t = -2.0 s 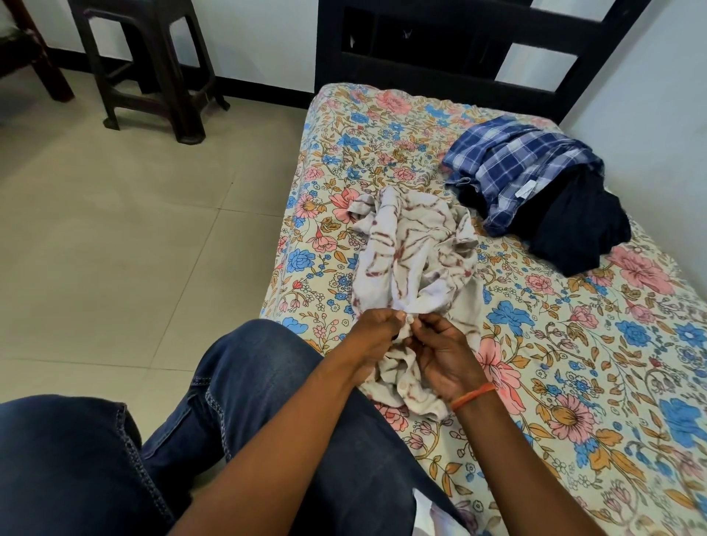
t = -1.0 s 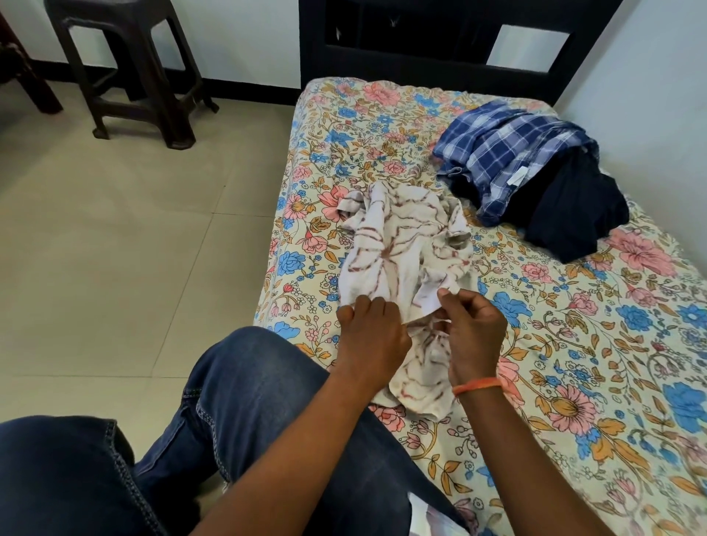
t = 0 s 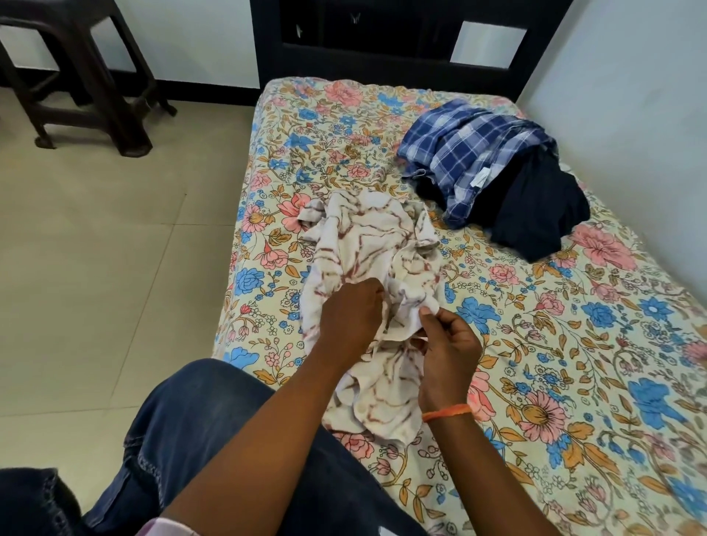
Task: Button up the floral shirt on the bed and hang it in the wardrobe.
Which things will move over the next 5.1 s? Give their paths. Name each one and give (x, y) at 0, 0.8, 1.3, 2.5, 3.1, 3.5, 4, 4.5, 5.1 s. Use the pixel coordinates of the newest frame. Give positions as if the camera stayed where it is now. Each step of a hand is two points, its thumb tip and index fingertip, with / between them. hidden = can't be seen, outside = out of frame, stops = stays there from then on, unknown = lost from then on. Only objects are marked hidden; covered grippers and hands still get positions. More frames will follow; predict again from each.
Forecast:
white shirt with brown floral pattern: (381, 293) (372, 304) (371, 332) (368, 300) stops
left hand: (376, 288)/(378, 290) (361, 304)/(364, 315) (394, 229)/(400, 243) (371, 338)/(379, 344) (371, 338)/(379, 347) (367, 339)/(377, 349) (368, 338)/(373, 349) (367, 342)/(373, 357) (372, 343)/(375, 358)
right hand: (425, 310)/(425, 313) (426, 293)/(431, 302) (428, 241)/(434, 239) (382, 349)/(383, 340) (383, 349)/(378, 345) (379, 349)/(379, 347) (374, 350)/(378, 348) (374, 361)/(371, 354) (380, 355)/(377, 352)

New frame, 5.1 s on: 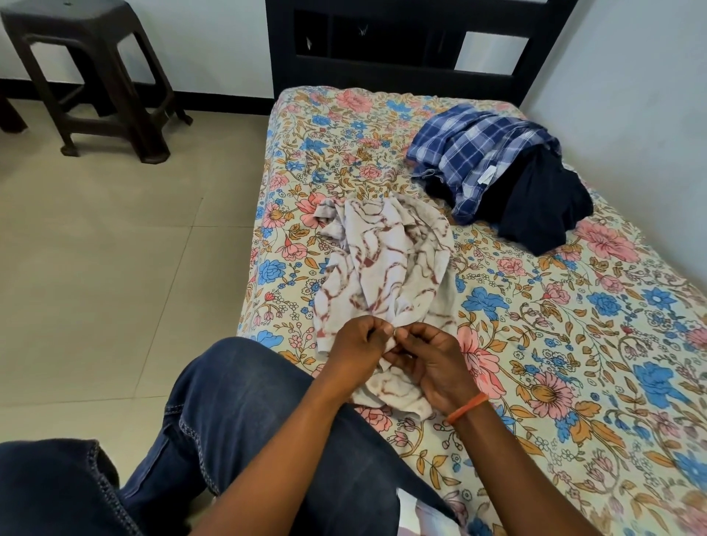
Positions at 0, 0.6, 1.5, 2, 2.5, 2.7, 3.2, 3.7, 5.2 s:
left hand: (389, 324)/(392, 338) (411, 284)/(393, 301) (364, 299)/(362, 287) (376, 292)/(376, 292) (393, 291)/(392, 298) (392, 301)/(399, 316) (395, 313)/(401, 319) (392, 312)/(395, 330) (390, 315)/(401, 323)
right hand: (398, 334)/(394, 332) (436, 286)/(428, 297) (415, 305)/(420, 310) (424, 308)/(422, 311) (415, 297)/(415, 303) (410, 304)/(410, 310) (407, 317)/(406, 323) (411, 313)/(410, 317) (404, 325)/(402, 321)

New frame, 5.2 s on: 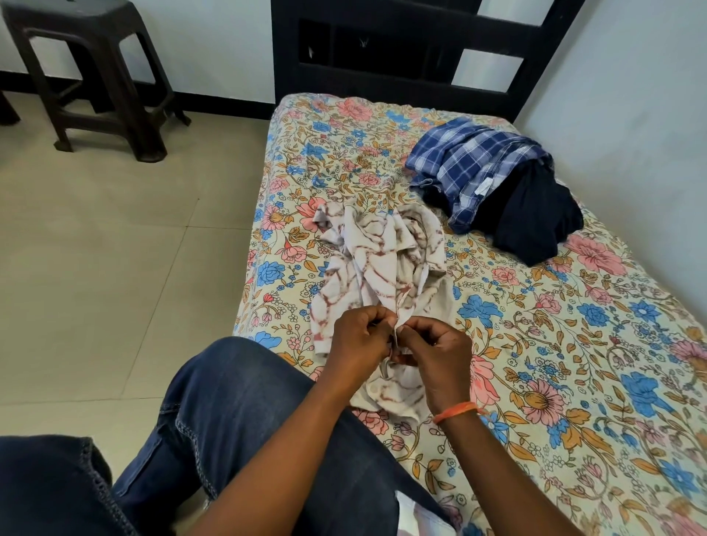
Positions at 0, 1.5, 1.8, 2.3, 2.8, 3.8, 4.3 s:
left hand: (389, 319)/(401, 326) (387, 325)/(392, 340) (388, 324)/(398, 335) (396, 328)/(392, 340) (398, 299)/(405, 285) (407, 300)/(410, 308) (410, 301)/(416, 309)
right hand: (403, 329)/(401, 325) (399, 331)/(403, 325) (398, 327)/(402, 322) (434, 305)/(436, 309) (428, 298)/(426, 297) (419, 304)/(415, 307) (429, 305)/(423, 307)

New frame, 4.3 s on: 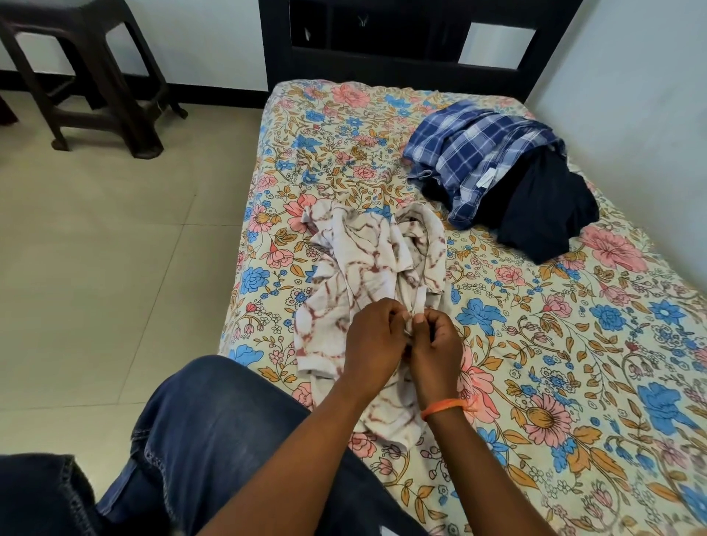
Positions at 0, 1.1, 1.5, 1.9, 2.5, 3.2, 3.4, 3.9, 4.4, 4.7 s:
left hand: (400, 311)/(406, 320) (399, 315)/(407, 315) (415, 313)/(416, 322) (401, 316)/(408, 326) (400, 325)/(399, 327) (398, 324)/(402, 330) (396, 325)/(405, 338) (385, 323)/(394, 340) (396, 317)/(403, 338) (393, 332)/(392, 330)
right hand: (422, 315)/(415, 316) (405, 325)/(408, 320) (410, 323)/(411, 318) (405, 325)/(408, 321) (405, 332)/(404, 331) (407, 327)/(405, 331) (405, 329)/(404, 335) (410, 317)/(414, 328) (414, 320)/(411, 332) (413, 333)/(411, 337)

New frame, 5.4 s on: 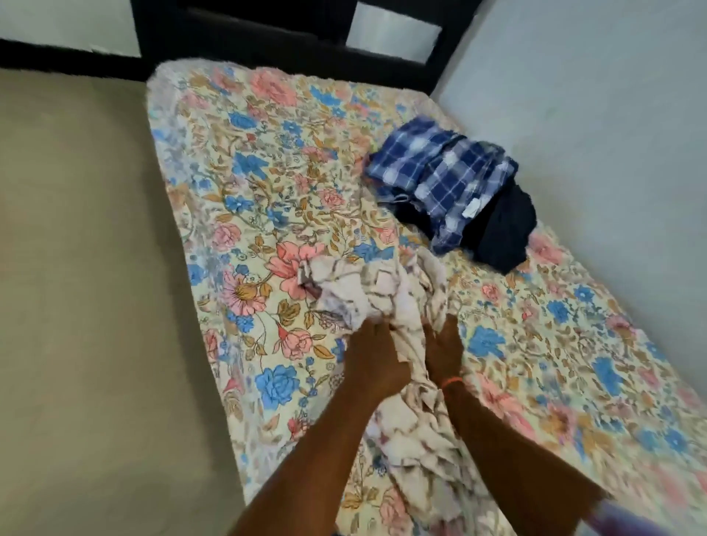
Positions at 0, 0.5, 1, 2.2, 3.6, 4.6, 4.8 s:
white shirt with brown floral pattern: (407, 354) (398, 369) stops
left hand: (408, 360)/(381, 316) (586, 333)/(494, 232) unknown
right hand: (419, 317)/(443, 316) (657, 359)/(684, 352) unknown

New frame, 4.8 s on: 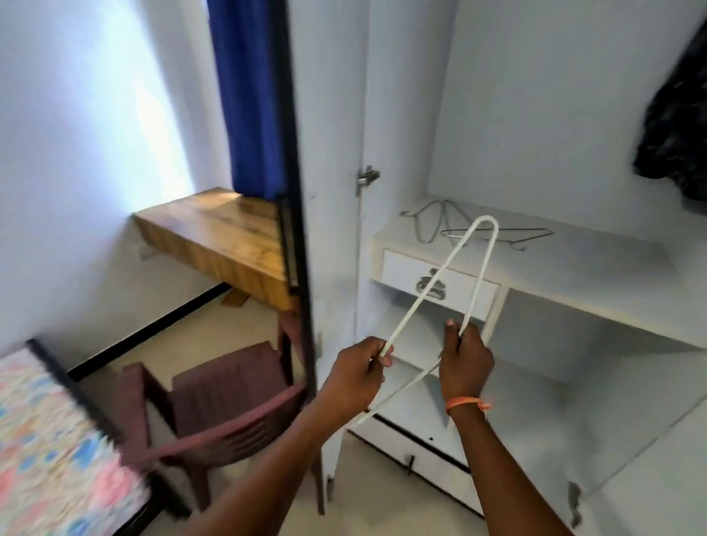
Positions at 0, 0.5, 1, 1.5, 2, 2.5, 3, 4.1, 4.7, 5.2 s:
pale green plastic hanger: (433, 323) (40, 467) outside outside outside outside outside outside outside outside
left hand: (371, 362)/(393, 358) (31, 511)/(49, 505) outside outside outside outside outside unknown
right hand: (454, 319)/(450, 341) (135, 438)/(146, 464) outside outside outside outside outside outside outside outside

